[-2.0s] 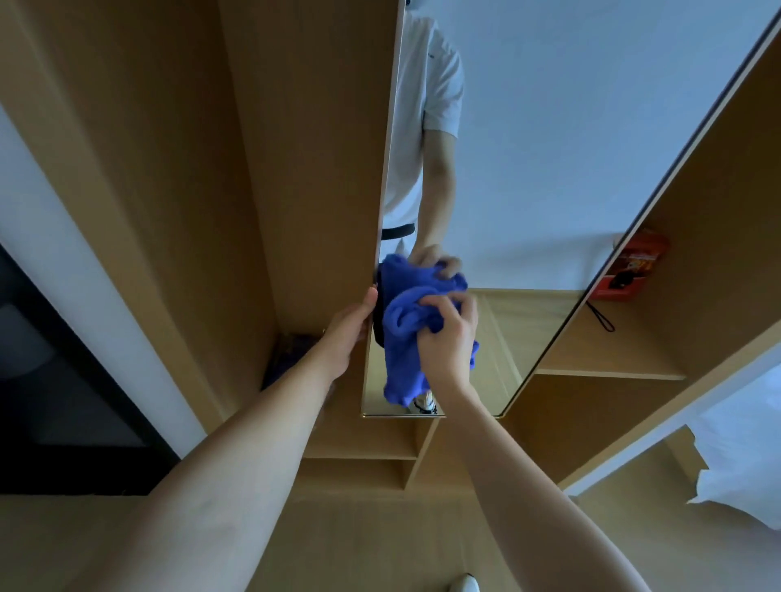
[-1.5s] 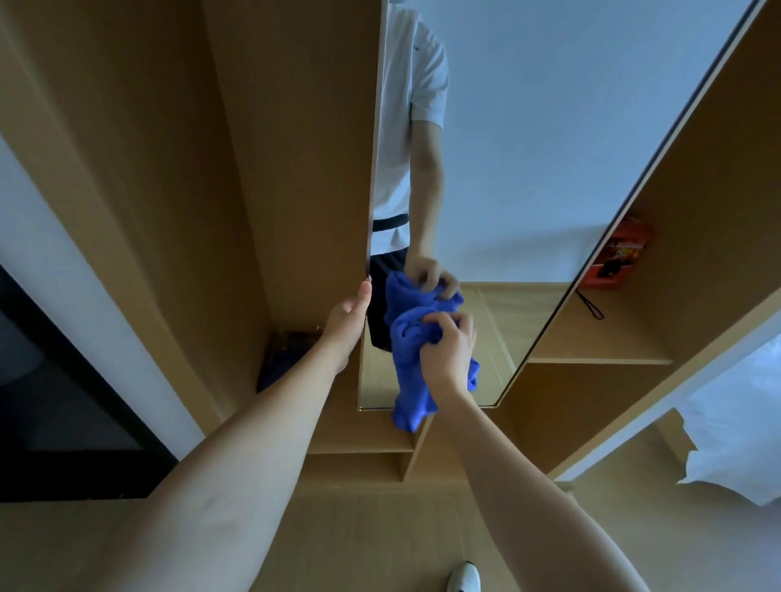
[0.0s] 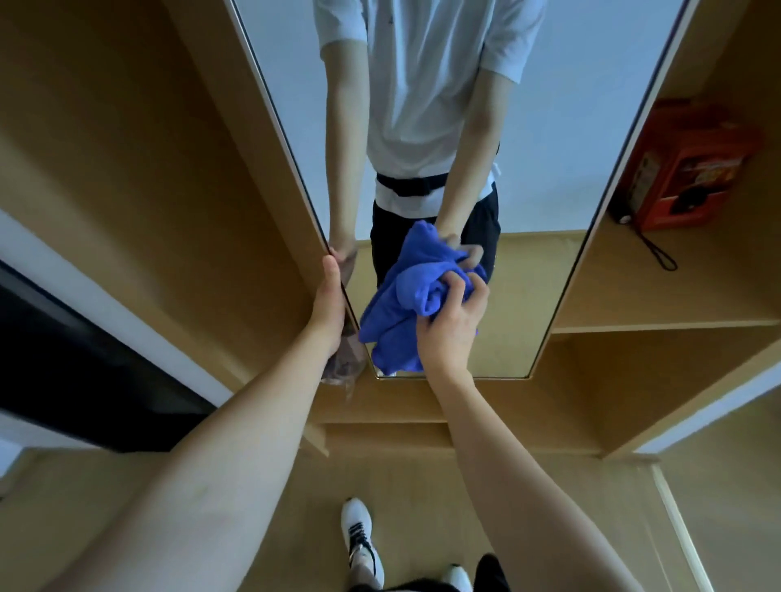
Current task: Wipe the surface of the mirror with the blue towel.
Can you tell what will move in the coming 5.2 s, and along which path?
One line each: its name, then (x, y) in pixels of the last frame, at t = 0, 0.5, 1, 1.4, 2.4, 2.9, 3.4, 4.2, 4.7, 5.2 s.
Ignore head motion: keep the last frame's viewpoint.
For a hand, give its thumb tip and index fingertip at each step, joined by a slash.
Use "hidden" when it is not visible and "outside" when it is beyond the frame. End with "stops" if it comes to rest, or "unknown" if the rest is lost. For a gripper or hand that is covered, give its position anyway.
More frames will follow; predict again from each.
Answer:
blue towel: (406, 315) (414, 293) (431, 298) (449, 283) (490, 277) (513, 262) (529, 267) (501, 299) (500, 295) (489, 300)
tall framed mirror: (454, 153) (451, 147) (450, 153) (447, 150) (446, 149) (449, 137) (449, 128) (451, 139) stops
right hand: (426, 302)/(441, 277) (438, 274)/(457, 255) (459, 283)/(477, 263) (476, 267)/(493, 246) (518, 255)/(540, 234) (549, 238)/(571, 222) (567, 243)/(590, 222) (535, 278)/(553, 267) (533, 271)/(551, 262) (519, 279)/(538, 273)

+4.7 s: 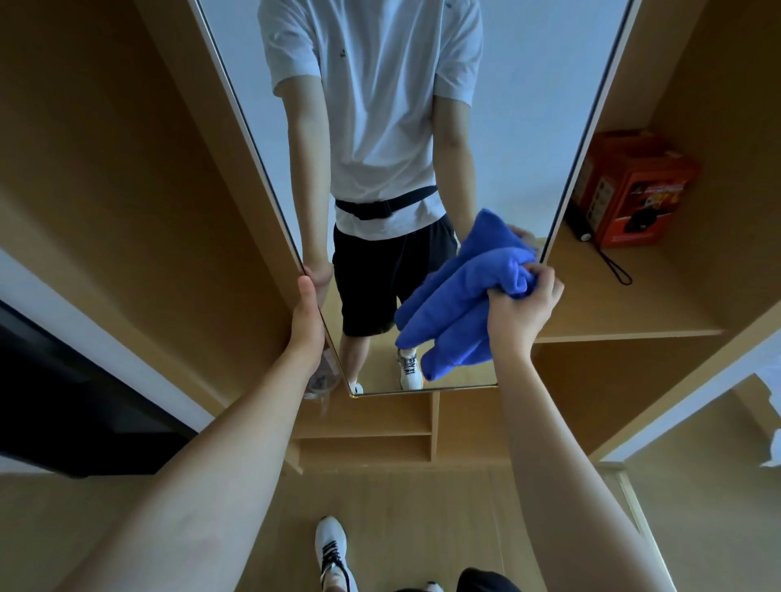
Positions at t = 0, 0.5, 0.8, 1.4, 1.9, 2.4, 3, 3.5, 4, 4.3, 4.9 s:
blue towel: (470, 305) (460, 310) (454, 321) (394, 316) (368, 345) (352, 366) (344, 369) (333, 369) (335, 375) (334, 350) (339, 369)
tall framed mirror: (421, 159) (421, 161) (422, 162) (431, 175) (437, 188) (432, 179) (435, 158) (433, 178) (434, 183) (430, 183) (434, 195)
left hand: (303, 270)/(320, 282) (303, 270)/(318, 283) (303, 269)/(316, 284) (308, 275)/(329, 282) (306, 272)/(322, 272) (309, 277)/(324, 278) (309, 276)/(325, 270) (309, 272)/(328, 271) (310, 274)/(332, 275) (312, 281)/(336, 285) (315, 304)/(327, 304)
right hand: (500, 283)/(516, 274) (487, 290)/(504, 284) (477, 302)/(489, 289) (414, 303)/(422, 284) (388, 337)/(382, 315) (373, 358)/(364, 339) (363, 361)/(359, 337) (354, 347)/(363, 339) (353, 357)/(357, 356) (341, 335)/(353, 328) (358, 347)/(371, 344)

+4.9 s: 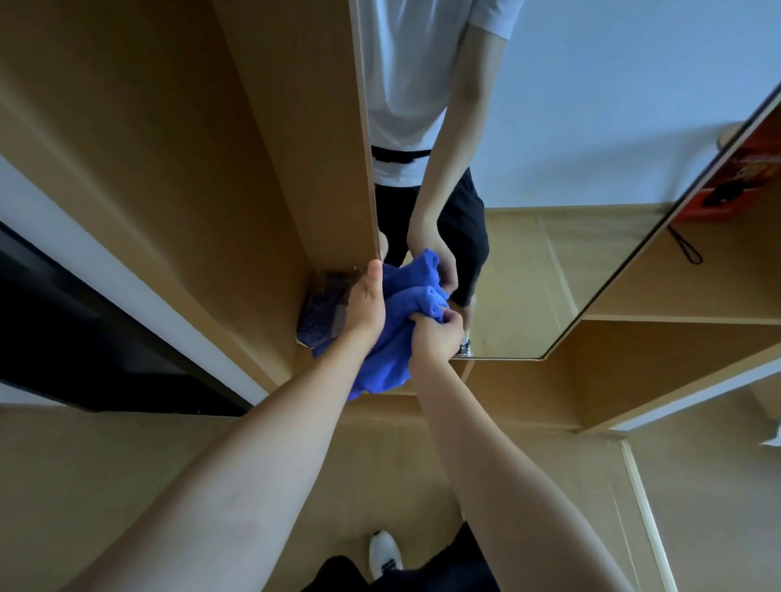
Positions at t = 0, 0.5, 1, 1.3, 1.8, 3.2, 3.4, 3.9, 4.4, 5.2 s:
blue towel: (394, 336) (400, 342) (420, 343) (428, 341) (409, 338) (467, 336) (464, 341) (473, 344) (517, 344) (576, 311)
tall framed mirror: (525, 146) (526, 128) (524, 127) (523, 131) (509, 143) (519, 152) (520, 144) (516, 143) (518, 137) (515, 131)
left hand: (374, 264)/(381, 264) (371, 265)/(379, 273) (371, 268)/(378, 278) (371, 268)/(379, 276) (371, 266)/(381, 275) (371, 272)/(374, 281) stops
right hand: (417, 313)/(429, 311) (424, 314)/(434, 311) (442, 312)/(448, 306) (459, 311)/(463, 303) (435, 308)/(442, 304) (498, 318)/(503, 303) (495, 321)/(497, 304) (499, 319)/(500, 307) (557, 317)/(554, 302) (610, 293)/(611, 271)

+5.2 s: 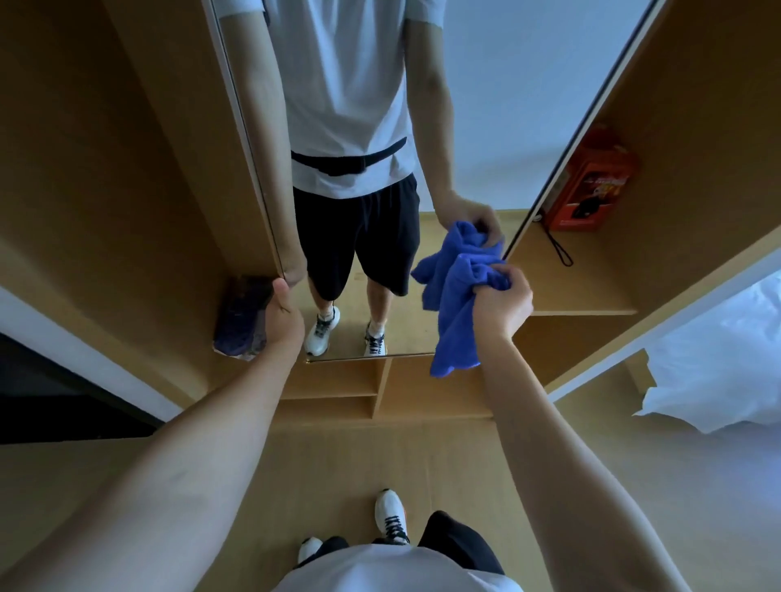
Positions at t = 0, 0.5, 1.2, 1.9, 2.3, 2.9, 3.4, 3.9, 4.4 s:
blue towel: (461, 308) (455, 313) (474, 280) (452, 307) (459, 298) (445, 313) (428, 324) (429, 347) (422, 355)
tall framed mirror: (409, 146) (412, 143) (414, 145) (414, 148) (414, 156) (408, 152) (396, 158) (380, 175) (379, 180)
left hand: (275, 279)/(284, 289) (276, 282)/(286, 291) (274, 280)/(285, 291) (274, 284)/(285, 296) (277, 286)/(282, 294) (275, 285)/(282, 298) (275, 282)/(280, 299) (272, 281)/(276, 296) (272, 287)/(270, 300)
right hand: (488, 291)/(487, 272) (487, 295)/(488, 280) (500, 258)/(512, 241) (484, 289)/(493, 283) (488, 279)/(497, 271) (474, 291)/(483, 289) (449, 312)/(458, 306) (452, 334)/(458, 328) (441, 340)/(447, 336)

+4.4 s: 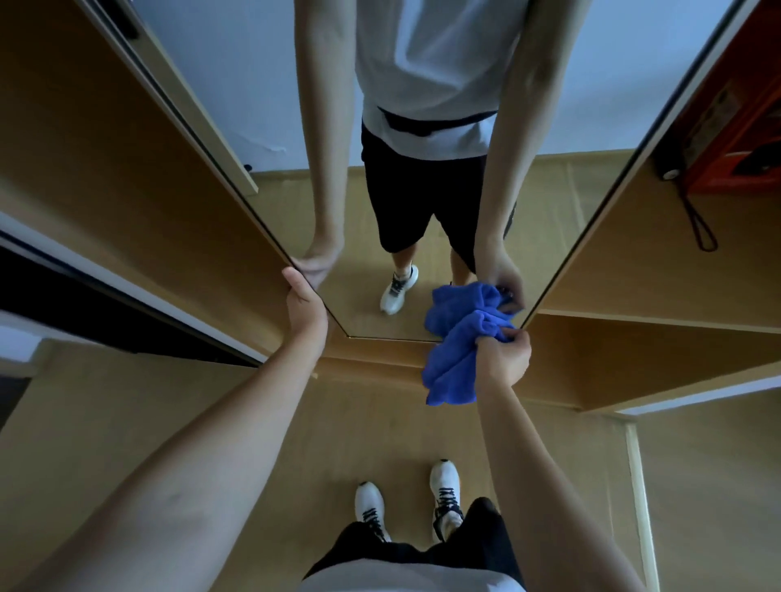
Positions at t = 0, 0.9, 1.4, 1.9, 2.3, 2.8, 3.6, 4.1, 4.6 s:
blue towel: (460, 354) (419, 353) (376, 358) (348, 356) (322, 348) (316, 354) (329, 364) (325, 367) (381, 367)
tall framed mirror: (421, 134) (442, 130) (444, 135) (445, 133) (448, 140) (443, 161) (446, 172) (442, 176) (441, 169)
left hand: (289, 269)/(298, 278) (287, 265)/(306, 277) (296, 282)/(311, 284) (297, 278)/(314, 278) (299, 275)/(317, 277) (302, 270)/(317, 269) (310, 276)/(319, 275) (313, 278)/(319, 278) (313, 287)/(321, 284)
right hand: (487, 339)/(495, 335) (452, 334)/(457, 331) (414, 337)/(415, 334) (376, 333)/(378, 328) (348, 327)/(345, 320) (337, 323)/(340, 320) (347, 330)/(351, 326) (339, 330)/(348, 325) (416, 347)/(419, 353)

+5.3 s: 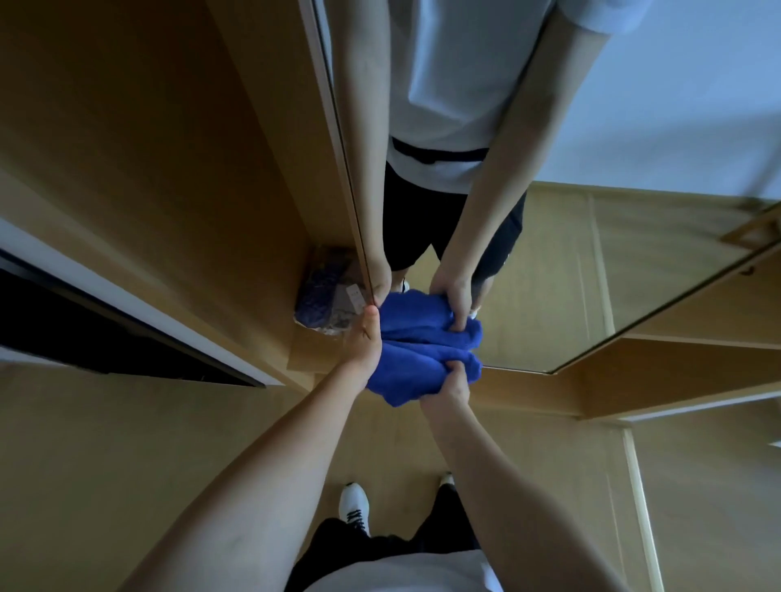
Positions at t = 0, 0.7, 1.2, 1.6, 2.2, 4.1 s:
blue towel: (412, 369) (412, 366) (455, 373) (429, 368) (473, 372) (598, 357)
tall framed mirror: (531, 165) (525, 173) (522, 164) (509, 152) (513, 156) (546, 70)
left hand: (371, 305)/(363, 302) (370, 305)/(364, 307) (366, 300)/(364, 312) (365, 290)/(364, 313) (374, 271)/(375, 295) (372, 299)/(369, 298)
right hand: (444, 355)/(434, 362) (435, 352)/(429, 356) (480, 361)/(474, 360) (452, 349)/(449, 356) (497, 354)/(493, 362) (654, 316)/(659, 317)

